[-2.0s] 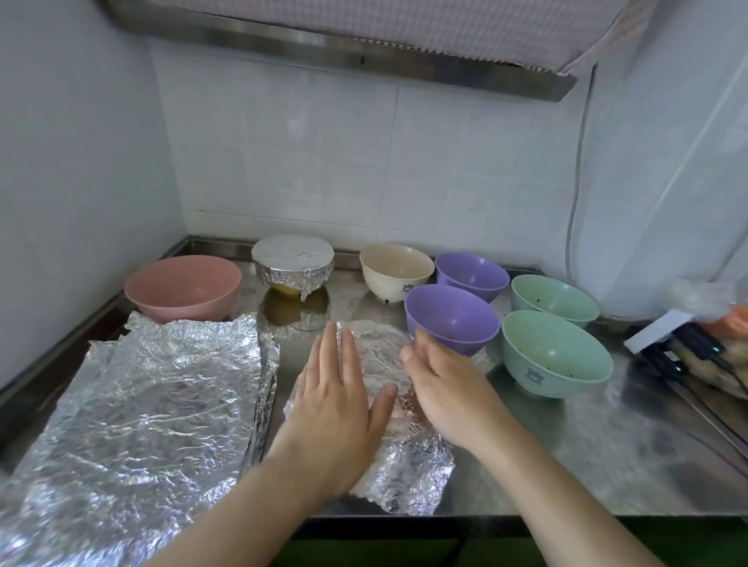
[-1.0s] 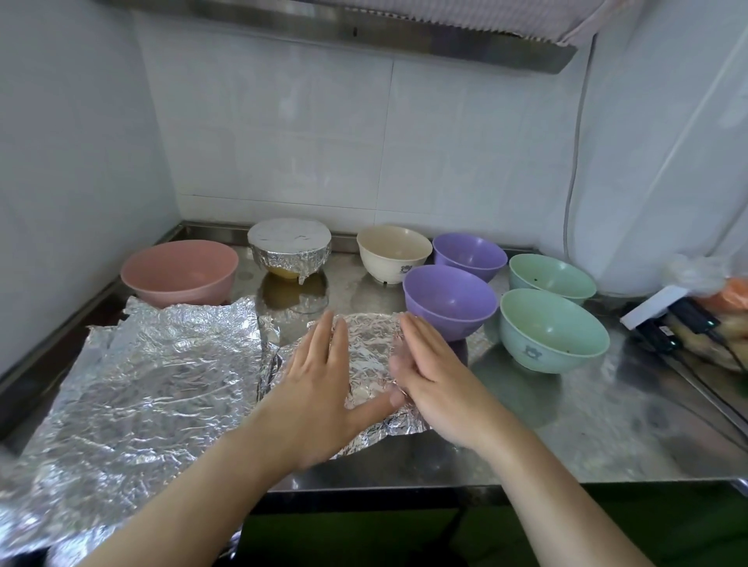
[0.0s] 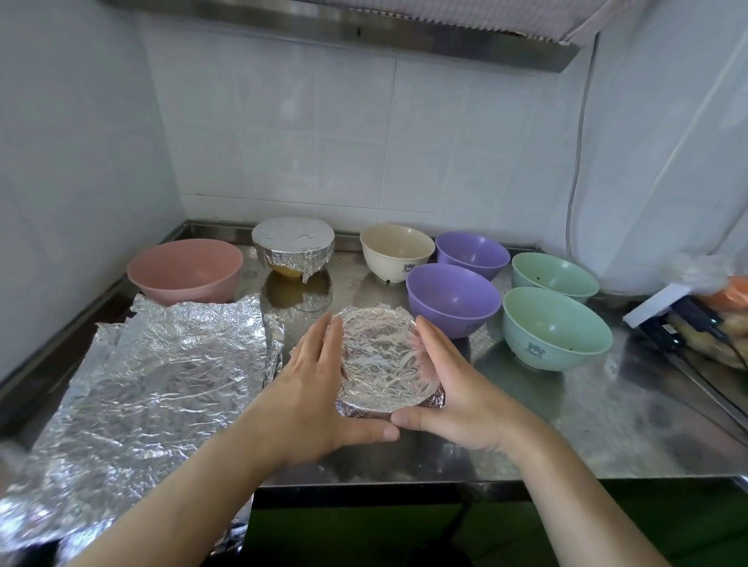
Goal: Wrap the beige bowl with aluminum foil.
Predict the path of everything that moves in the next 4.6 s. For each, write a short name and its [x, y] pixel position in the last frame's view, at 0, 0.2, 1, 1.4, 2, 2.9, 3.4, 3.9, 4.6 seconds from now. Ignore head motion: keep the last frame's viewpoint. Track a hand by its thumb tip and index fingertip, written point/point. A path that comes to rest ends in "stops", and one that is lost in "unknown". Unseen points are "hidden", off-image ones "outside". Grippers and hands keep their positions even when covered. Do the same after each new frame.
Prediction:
left hand: [398, 436]/[337, 308] [394, 430]/[333, 306] [387, 383]/[343, 301] [406, 392]/[347, 309] [391, 426]/[327, 306] [367, 428]/[327, 300] [399, 418]/[319, 304] [374, 356]/[333, 305] [397, 422]/[328, 298]
right hand: [389, 423]/[418, 313] [383, 427]/[419, 315] [407, 334]/[417, 299] [393, 335]/[401, 308] [380, 356]/[408, 303] [375, 429]/[408, 306] [378, 430]/[416, 306] [413, 331]/[422, 290] [386, 426]/[404, 321]

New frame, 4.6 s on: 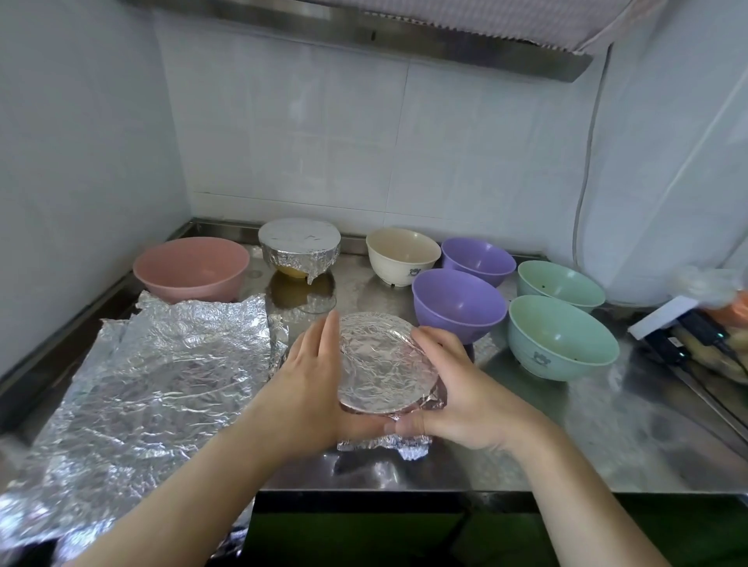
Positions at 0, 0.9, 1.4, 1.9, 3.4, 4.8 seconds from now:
bowl covered with aluminum foil: [380, 364] [374, 359] [377, 359] [376, 357] [357, 337] [371, 353]
left hand: [402, 429]/[335, 300] [385, 440]/[326, 301] [418, 415]/[325, 305] [389, 421]/[325, 297] [364, 414]/[315, 291] [386, 423]/[322, 298]
right hand: [393, 432]/[411, 326] [407, 349]/[424, 304] [395, 421]/[415, 328] [404, 379]/[428, 311] [397, 322]/[411, 292] [382, 418]/[403, 308]

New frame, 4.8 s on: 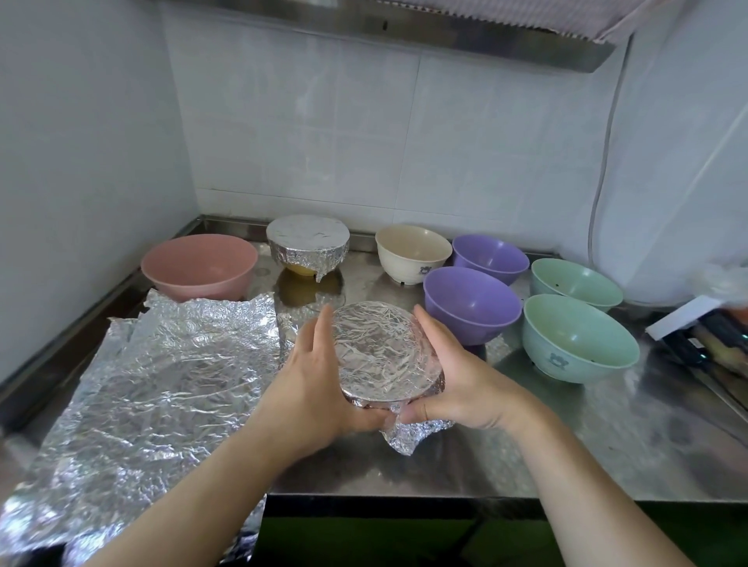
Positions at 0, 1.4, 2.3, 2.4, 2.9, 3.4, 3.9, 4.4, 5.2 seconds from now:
left hand: [400, 427]/[333, 297] [385, 430]/[331, 298] [393, 421]/[323, 302] [393, 424]/[323, 305] [370, 415]/[318, 300] [389, 418]/[310, 302] [388, 417]/[314, 302] [397, 418]/[315, 301] [375, 414]/[316, 295]
right hand: [395, 422]/[416, 308] [418, 316]/[423, 287] [380, 420]/[418, 305] [377, 421]/[417, 305] [405, 414]/[407, 312] [390, 413]/[415, 306] [369, 426]/[420, 298] [383, 426]/[420, 302] [364, 419]/[418, 300]

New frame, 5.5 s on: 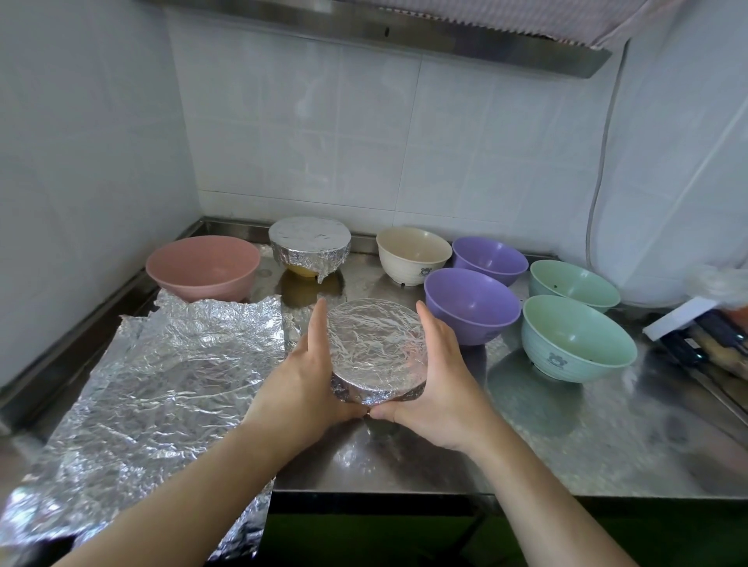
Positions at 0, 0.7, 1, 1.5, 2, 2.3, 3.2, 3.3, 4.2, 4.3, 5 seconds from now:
left hand: [372, 413]/[321, 295] [341, 407]/[306, 307] [406, 406]/[308, 307] [379, 402]/[314, 299] [384, 419]/[324, 295] [378, 407]/[327, 293] [391, 410]/[330, 298] [391, 409]/[332, 297] [384, 413]/[330, 298] [378, 412]/[329, 297] [387, 412]/[323, 310]
right hand: [370, 416]/[419, 303] [366, 408]/[427, 300] [386, 414]/[426, 302] [391, 394]/[417, 306] [406, 399]/[417, 301] [406, 396]/[416, 305] [370, 423]/[419, 299] [369, 423]/[421, 297] [372, 409]/[427, 302] [369, 410]/[430, 301] [424, 328]/[420, 316]

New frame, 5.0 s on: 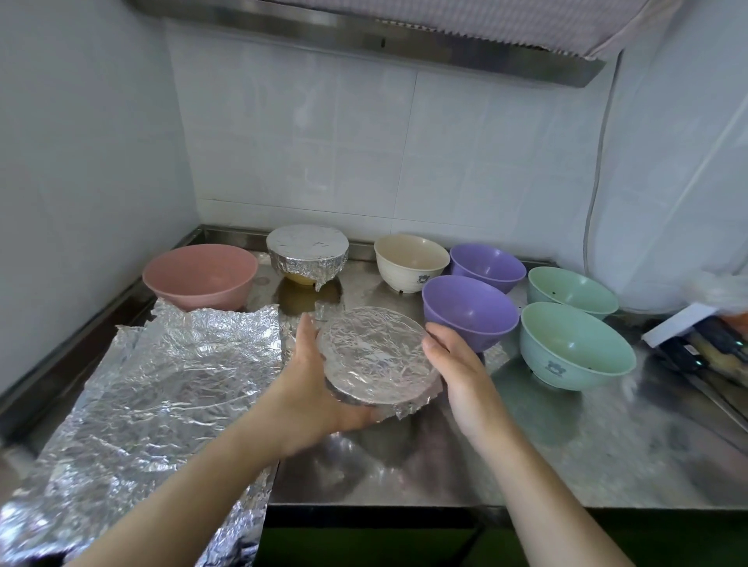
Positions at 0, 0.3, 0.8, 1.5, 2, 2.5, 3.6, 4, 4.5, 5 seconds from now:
left hand: [384, 423]/[320, 319] [380, 421]/[313, 309] [395, 414]/[309, 306] [410, 421]/[320, 305] [389, 425]/[309, 308] [372, 427]/[312, 307] [389, 426]/[317, 306] [391, 430]/[320, 310] [391, 441]/[324, 309] [383, 428]/[323, 308]
right hand: [421, 337]/[417, 325] [412, 325]/[411, 304] [415, 346]/[417, 321] [390, 327]/[386, 306] [395, 422]/[406, 329] [408, 348]/[407, 309] [383, 429]/[402, 322] [365, 438]/[403, 311] [362, 421]/[412, 309] [374, 421]/[409, 309]

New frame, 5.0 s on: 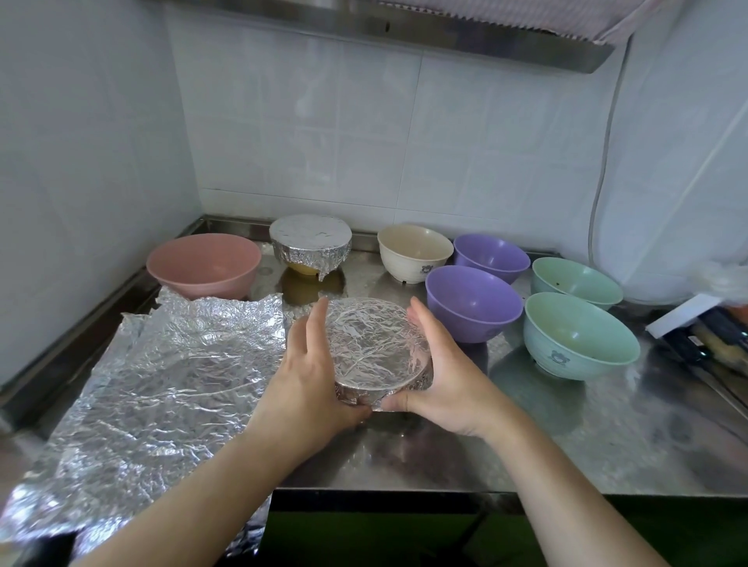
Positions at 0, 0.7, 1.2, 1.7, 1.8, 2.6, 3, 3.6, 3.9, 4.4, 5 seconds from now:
bowl covered with aluminum foil: [373, 347] [371, 346] [363, 345] [358, 348] [357, 347] [367, 346] stops
left hand: [387, 415]/[327, 296] [359, 421]/[323, 295] [399, 388]/[312, 291] [400, 397]/[319, 294] [392, 400]/[314, 294] [367, 409]/[306, 300] [362, 409]/[308, 301] [374, 413]/[309, 305] [381, 421]/[310, 302] [363, 403]/[317, 294] [385, 414]/[315, 299]
right hand: [378, 408]/[413, 298] [383, 375]/[413, 300] [392, 316]/[398, 289] [359, 305]/[344, 289] [356, 303]/[340, 289] [387, 364]/[396, 306] [383, 410]/[407, 304] [371, 415]/[410, 298] [375, 416]/[417, 298] [379, 413]/[414, 299] [360, 419]/[412, 293]

